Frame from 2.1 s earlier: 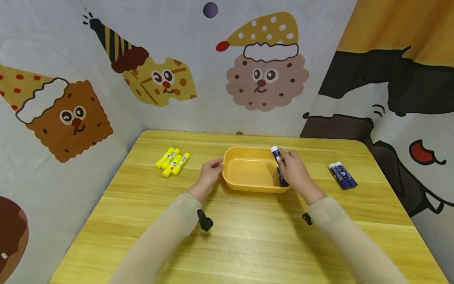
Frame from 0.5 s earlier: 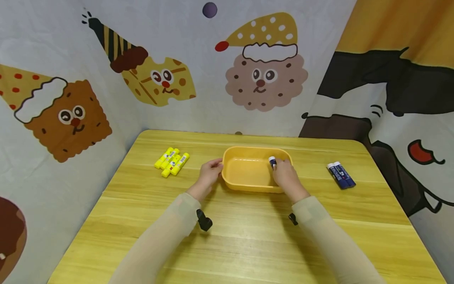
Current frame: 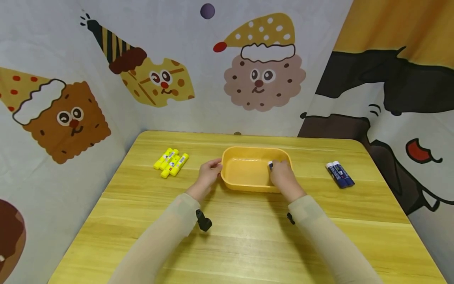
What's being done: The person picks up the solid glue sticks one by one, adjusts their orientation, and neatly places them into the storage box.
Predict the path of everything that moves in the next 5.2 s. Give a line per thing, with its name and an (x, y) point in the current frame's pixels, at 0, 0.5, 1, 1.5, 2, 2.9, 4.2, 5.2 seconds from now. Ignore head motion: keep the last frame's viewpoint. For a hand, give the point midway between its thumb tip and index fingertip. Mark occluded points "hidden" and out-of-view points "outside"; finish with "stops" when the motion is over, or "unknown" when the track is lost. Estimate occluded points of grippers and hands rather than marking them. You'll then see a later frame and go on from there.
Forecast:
right hand: (275, 167) (275, 169) (275, 166) (272, 158) (284, 153) (318, 150) (340, 159) (343, 166)

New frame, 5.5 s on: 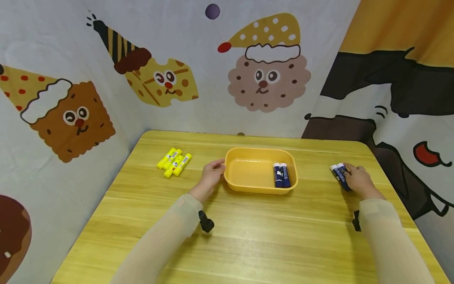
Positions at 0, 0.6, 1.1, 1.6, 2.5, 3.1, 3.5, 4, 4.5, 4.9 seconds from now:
blue glue stick with white end: (346, 173) (347, 169) (346, 163) (343, 162) (318, 165) (307, 163) (300, 161) (292, 164) (284, 165) (278, 167)
right hand: (349, 168) (349, 164) (349, 155) (345, 154) (321, 155) (310, 154) (305, 152) (294, 154) (287, 157) (281, 158)

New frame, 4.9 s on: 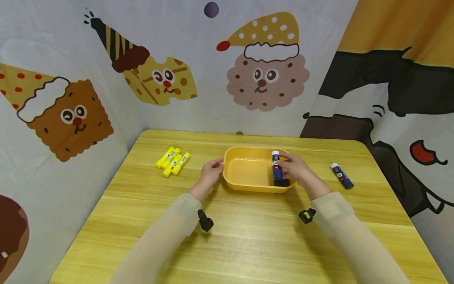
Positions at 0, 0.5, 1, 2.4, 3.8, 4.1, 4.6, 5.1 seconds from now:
blue glue stick with white end: (277, 166) (272, 166) (270, 169) hidden (269, 174) stops
right hand: (280, 157) (275, 158) (271, 160) (267, 167) (276, 158) (280, 156) (286, 153) (298, 151)

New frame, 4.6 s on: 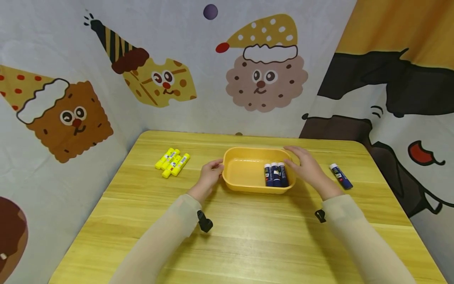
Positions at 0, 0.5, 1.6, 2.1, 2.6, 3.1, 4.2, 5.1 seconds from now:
blue glue stick with white end: (341, 177) (341, 177) (341, 177) (341, 177) (338, 173) (338, 173) (333, 165) (319, 156)
right hand: (285, 153) (297, 152) (322, 153) (330, 159) (334, 165) (339, 170) (334, 161) (321, 152)

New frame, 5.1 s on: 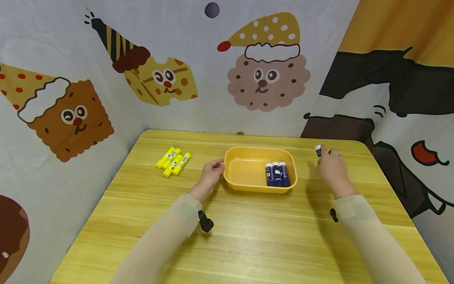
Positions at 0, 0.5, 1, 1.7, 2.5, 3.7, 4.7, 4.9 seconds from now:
blue glue stick with white end: (321, 156) (307, 154) (293, 155) (274, 158) (263, 164) hidden hidden hidden
right hand: (323, 152) (310, 150) (295, 151) (276, 156) (265, 159) (263, 168) stops

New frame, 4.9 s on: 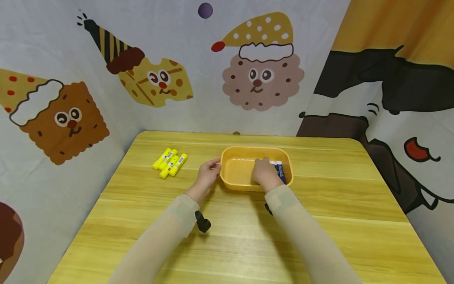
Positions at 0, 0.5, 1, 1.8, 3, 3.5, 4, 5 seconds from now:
left hand: (222, 162) (222, 162) (222, 163) (222, 163) (218, 157) (200, 153) (178, 156) (160, 158)
right hand: (260, 167) (260, 167) (254, 162) (265, 150) (297, 150) (292, 162) stops

